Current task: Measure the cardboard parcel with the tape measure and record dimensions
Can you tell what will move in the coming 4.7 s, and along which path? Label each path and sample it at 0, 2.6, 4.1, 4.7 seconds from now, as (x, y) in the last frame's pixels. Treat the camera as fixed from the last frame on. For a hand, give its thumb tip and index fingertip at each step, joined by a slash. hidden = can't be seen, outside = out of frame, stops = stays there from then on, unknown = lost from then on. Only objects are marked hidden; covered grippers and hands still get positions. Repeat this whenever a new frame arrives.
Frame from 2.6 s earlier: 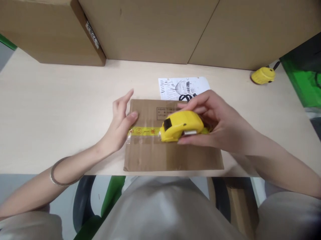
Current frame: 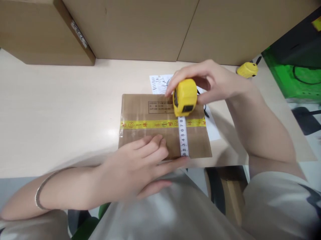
taped cardboard parcel: (164, 125) hidden (163, 115) (156, 114)
yellow tape measure with metal clip: (185, 97) (133, 95) (171, 108) (155, 104)
black pen: (206, 113) hidden hidden (195, 101)
right hand: (181, 96)/(168, 87) (124, 118)/(125, 92) (164, 111)/(155, 94) (195, 106)/(201, 110)

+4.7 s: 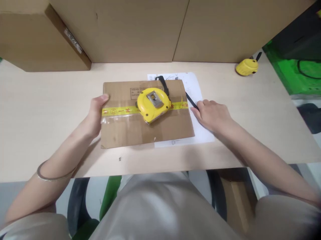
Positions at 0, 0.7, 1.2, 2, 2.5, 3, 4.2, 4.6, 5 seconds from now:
taped cardboard parcel: (151, 116) (144, 114) (144, 114) (144, 113) (144, 113) (145, 113) (146, 115) (145, 114) (149, 118)
yellow tape measure with metal clip: (153, 104) (153, 104) (153, 104) (153, 104) (153, 104) (153, 104) (153, 104) (155, 109) (133, 98)
black pen: (192, 102) (219, 109) (215, 119) (216, 117) (218, 117) (219, 118) (193, 121) hidden hidden
right hand: (191, 107)/(198, 111) (185, 121)/(192, 121) (183, 129)/(192, 130) (183, 129)/(193, 130) (182, 129)/(193, 130) (183, 129)/(195, 130) (187, 120)/(200, 126) (154, 111)/(151, 91) (116, 115)/(105, 81)

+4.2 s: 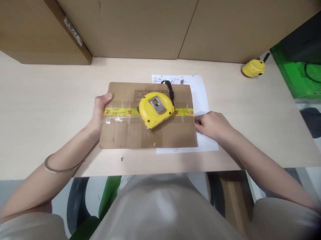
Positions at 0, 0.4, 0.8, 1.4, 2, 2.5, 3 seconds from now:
yellow tape measure with metal clip: (156, 109) (158, 108) (133, 95) (223, 95) (137, 98) (199, 136) hidden
left hand: (110, 92)/(128, 89) (81, 92)/(120, 94) (73, 85)/(111, 89) (113, 103)/(122, 96) (102, 98)/(116, 95) (124, 141)/(132, 113) (156, 173)/(172, 149)
right hand: (190, 120)/(204, 128) (160, 112)/(158, 90) (121, 115)/(111, 78) (200, 110)/(208, 92) (130, 110)/(127, 93) (183, 144)/(175, 129) unknown

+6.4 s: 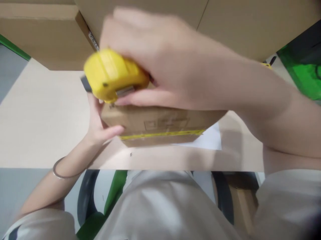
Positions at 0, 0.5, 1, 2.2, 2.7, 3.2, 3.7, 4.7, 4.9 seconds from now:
taped cardboard parcel: (163, 121) (156, 118) stops
yellow tape measure with metal clip: (115, 76) (158, 106) stops
black pen: (204, 122) (204, 122) (197, 107) (227, 114) (227, 114) (227, 113) (230, 114) (207, 105) (200, 124)
left hand: (126, 126)/(106, 78) (126, 95)/(136, 99) (123, 96)/(130, 95) (126, 98)/(132, 89) (126, 97)/(132, 89) (127, 97)/(132, 90) (127, 97)/(132, 91) (127, 96)/(131, 87) (125, 95)/(124, 85)
right hand: (111, 55)/(120, 65) (152, 104)/(153, 97) (196, 115)/(206, 119) (192, 129)/(202, 129) (192, 128)/(203, 129) (191, 129)/(203, 130) (192, 129)/(204, 129) (194, 120)/(209, 127) (195, 113)/(206, 118)

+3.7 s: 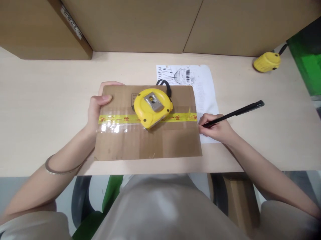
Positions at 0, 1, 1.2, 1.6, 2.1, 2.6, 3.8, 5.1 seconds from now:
yellow tape measure with metal clip: (152, 107) (152, 107) (152, 107) (150, 112) (116, 110) (228, 102) (173, 107) (240, 107)
black pen: (233, 114) (207, 103) (199, 123) hidden hidden hidden hidden hidden
left hand: (113, 96)/(120, 88) (113, 95)/(119, 82) (110, 93)/(110, 80) (73, 80)/(119, 101) (102, 103)/(115, 105) (115, 112)/(121, 103) (160, 187)/(174, 159) (88, 97)/(111, 86)
right hand: (190, 129)/(203, 129) (192, 119)/(208, 127) (193, 112)/(205, 117) (150, 127)/(148, 103) (112, 125)/(106, 101) (213, 112)/(228, 99) (171, 124)/(159, 101) (270, 85)/(232, 110)

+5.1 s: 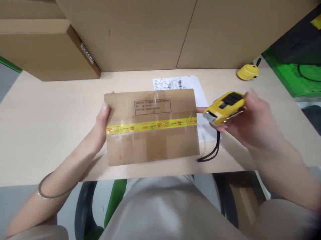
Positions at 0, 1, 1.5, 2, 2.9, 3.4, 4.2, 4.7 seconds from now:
taped cardboard parcel: (152, 127) (178, 129) (175, 129) (166, 131) (154, 133) (153, 134) (153, 137) (153, 137)
yellow tape measure with metal clip: (225, 109) (229, 104) (196, 98) (137, 87) (156, 115) stops
black pen: hidden hidden hidden hidden (195, 110) (225, 128) (226, 126) (227, 126)
left hand: (102, 107)/(119, 98) (134, 164)/(126, 121) (132, 164)/(124, 124) unknown
right hand: (236, 92)/(217, 112) (203, 124)/(213, 108) unknown

